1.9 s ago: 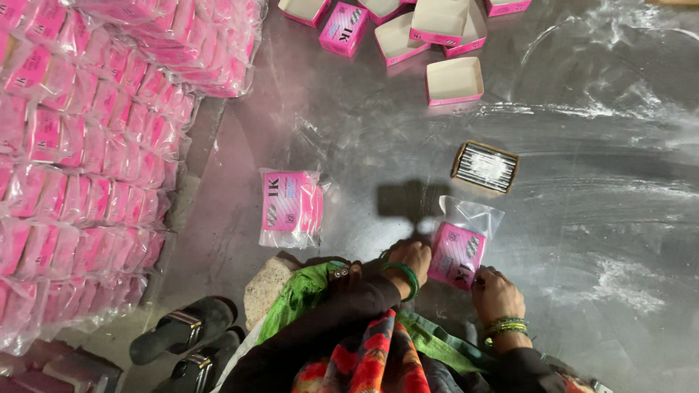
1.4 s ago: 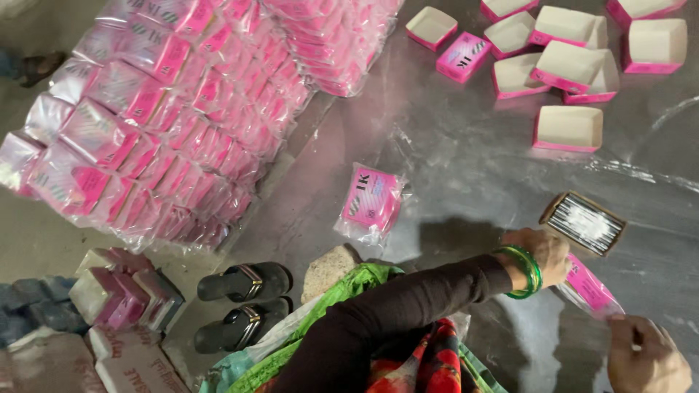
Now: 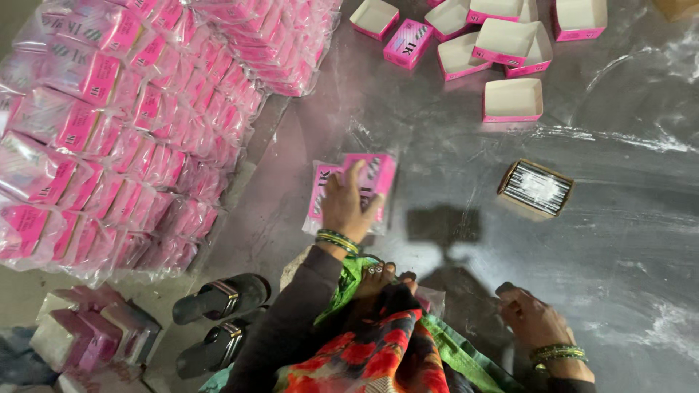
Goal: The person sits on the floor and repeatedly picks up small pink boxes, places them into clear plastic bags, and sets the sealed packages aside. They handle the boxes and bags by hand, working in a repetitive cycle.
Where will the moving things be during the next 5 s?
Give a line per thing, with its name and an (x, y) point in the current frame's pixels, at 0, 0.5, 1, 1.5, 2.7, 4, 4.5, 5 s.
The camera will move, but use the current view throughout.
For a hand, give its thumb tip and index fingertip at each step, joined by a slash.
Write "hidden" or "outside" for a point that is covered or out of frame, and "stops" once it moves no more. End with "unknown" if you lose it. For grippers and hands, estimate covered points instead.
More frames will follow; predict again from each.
pink box in clear plastic bag: (368, 183) (342, 191) stops
brown cardboard tray of metal hinges: (535, 188) (536, 193) (537, 202) (531, 192) (512, 256) hidden hidden hidden
pink IK box lid: (512, 100) (512, 100) (505, 112) (473, 274) (516, 276) (510, 277) (508, 278) (504, 272)
left hand: (379, 200)/(357, 165) (360, 215)/(339, 177) (365, 211)/(340, 174) (463, 302)/(467, 279) (499, 257)/(501, 246) (471, 270)/(474, 247) (472, 281)/(479, 258) (472, 277)/(478, 257)
right hand: (502, 307)/(504, 297) (516, 231)/(554, 182) (498, 139)/(509, 129) (513, 222)/(540, 164) (510, 305)/(552, 265) (653, 376)/(660, 365) outside outside

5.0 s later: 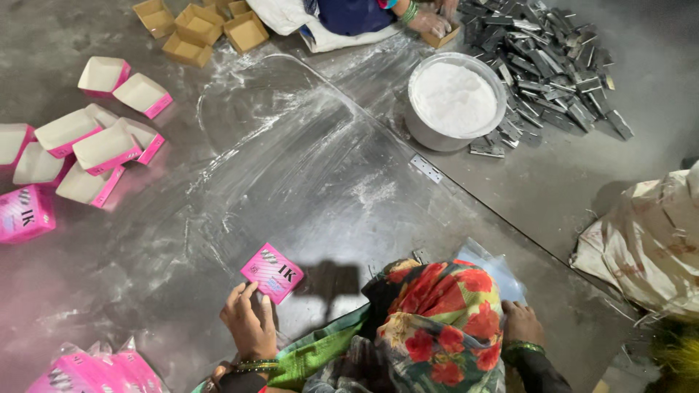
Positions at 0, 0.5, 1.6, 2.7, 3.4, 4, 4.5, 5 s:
pink IK box lid: (272, 273) (272, 273) (261, 272) (261, 272) (261, 272) (277, 269) (298, 264) (301, 268)
clear plastic bag: (494, 275) (496, 271) (312, 289) (310, 298) (316, 305) (317, 272) (297, 249) (325, 266)
left hand: (267, 298)/(254, 284) (271, 297)/(259, 282) (258, 294)/(256, 294) (282, 292)/(269, 275) (282, 292)/(275, 292) (265, 269)/(272, 265) (255, 261)/(256, 264) (267, 268)/(267, 270)
right hand: (504, 314)/(501, 306) (506, 289)/(503, 287) (302, 267)/(293, 261) (293, 282)/(300, 269) (302, 292)/(297, 286) (317, 236)/(312, 240) (303, 240)/(306, 232) (324, 240)/(318, 238)

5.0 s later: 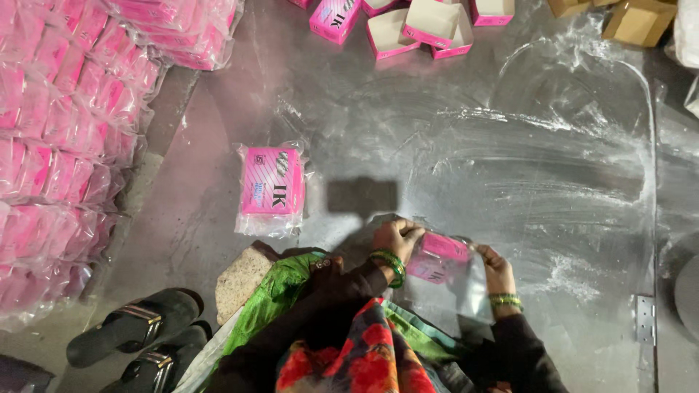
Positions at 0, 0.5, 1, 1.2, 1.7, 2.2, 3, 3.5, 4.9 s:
brown cardboard tray of metal hinges: hidden (422, 284) (424, 284) (426, 281) (431, 274) stops
pink IK box lid: (439, 255) (420, 303) (423, 308) (424, 296) (428, 285) stops
clear plastic bag: (453, 273) (408, 316) (408, 320) (415, 317) (420, 310) (430, 310) (442, 307) (438, 308) (427, 309)
left hand: (422, 229)/(419, 228) (407, 266)/(403, 264) (406, 266)/(402, 263) (409, 265)/(404, 262) (408, 259)/(406, 257) (411, 257)/(403, 258) (405, 261)/(405, 269) (403, 268)/(404, 272) (413, 262)/(407, 263)
right hand: (473, 254)/(468, 246) (443, 292)/(437, 301) (447, 309)/(435, 306) (453, 304)/(443, 300) (452, 298)/(447, 296) (456, 290)/(443, 287) (460, 300)/(448, 293) (453, 298)/(442, 292) (453, 295)/(443, 293)

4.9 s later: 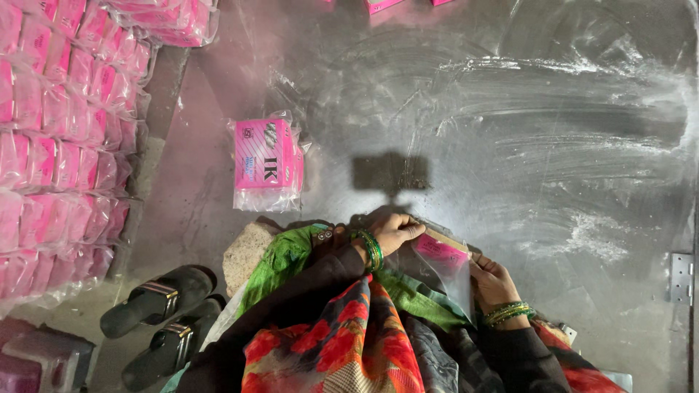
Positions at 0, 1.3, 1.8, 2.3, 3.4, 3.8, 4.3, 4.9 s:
left hand: (423, 228)/(418, 230) (423, 221)/(415, 225) (410, 237)/(420, 232) (412, 238)/(419, 234) (408, 232)/(408, 230) (428, 269)/(444, 228) (445, 265)/(455, 238) (456, 273)/(461, 246)

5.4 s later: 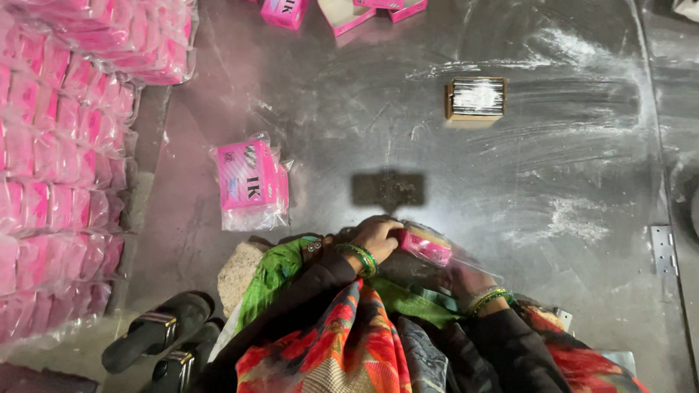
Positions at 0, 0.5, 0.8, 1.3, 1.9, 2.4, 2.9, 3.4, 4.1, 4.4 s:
clear plastic bag: (446, 265) (431, 279) (437, 295) (421, 288) (431, 266) (429, 273) (430, 270) (422, 262) (434, 253) (432, 265)
left hand: (397, 244)/(400, 225) (415, 236)/(408, 234) (414, 251)/(421, 255) (394, 241)/(401, 247) (412, 223)/(411, 226) (413, 227)/(410, 236) (396, 244)/(405, 242) (396, 241)/(401, 238) (408, 227)/(410, 226) (411, 227)/(413, 219)
right hand: (444, 272)/(443, 260) (466, 266)/(456, 261) (481, 265)/(475, 269) (459, 267)/(453, 262) (457, 254)/(453, 255) (457, 258)/(448, 255) (456, 268)/(449, 266) (452, 262)/(450, 261) (465, 242)/(453, 243) (465, 249)/(463, 254)

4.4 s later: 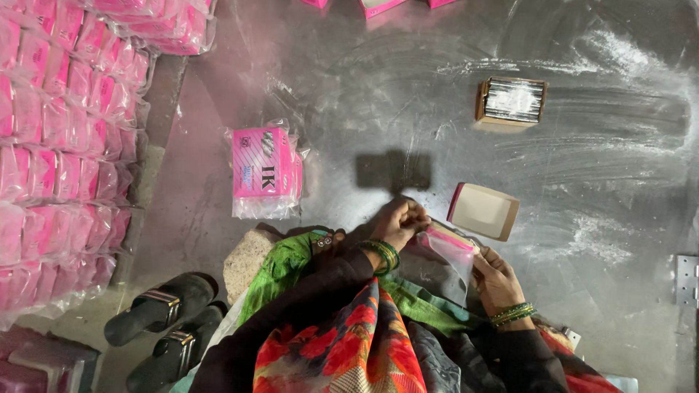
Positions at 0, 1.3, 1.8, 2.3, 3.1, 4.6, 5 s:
clear plastic bag: (441, 267) (438, 262) (440, 263) (450, 265) (445, 253) (440, 257) (439, 250)
left hand: (423, 226)/(426, 218) (420, 244)/(421, 224) (414, 234)/(414, 233) (415, 230)/(423, 231) (409, 230)/(412, 228) (410, 237)/(400, 237) (404, 237)/(401, 225)
right hand: (477, 254)/(474, 259) (472, 251)/(459, 247) (477, 257)/(465, 250) (474, 258)/(462, 249) (467, 249)/(454, 239) (462, 257)/(468, 249) (455, 252)/(474, 232)

